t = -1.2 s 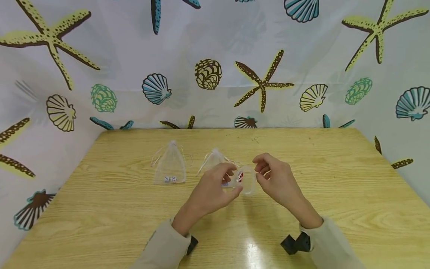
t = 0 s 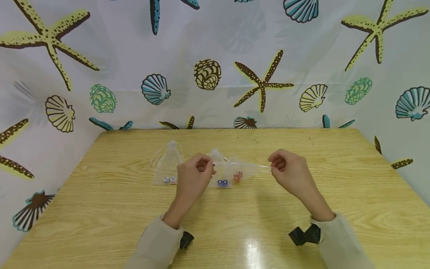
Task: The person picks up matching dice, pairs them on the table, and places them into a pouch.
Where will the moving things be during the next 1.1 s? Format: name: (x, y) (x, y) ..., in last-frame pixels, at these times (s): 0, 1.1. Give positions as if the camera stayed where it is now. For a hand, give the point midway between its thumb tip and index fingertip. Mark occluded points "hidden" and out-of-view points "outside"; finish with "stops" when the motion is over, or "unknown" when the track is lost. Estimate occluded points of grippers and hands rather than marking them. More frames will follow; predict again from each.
sheer white drawstring pouch with red dice: (242, 172) (258, 178)
right hand: (255, 162) (282, 147)

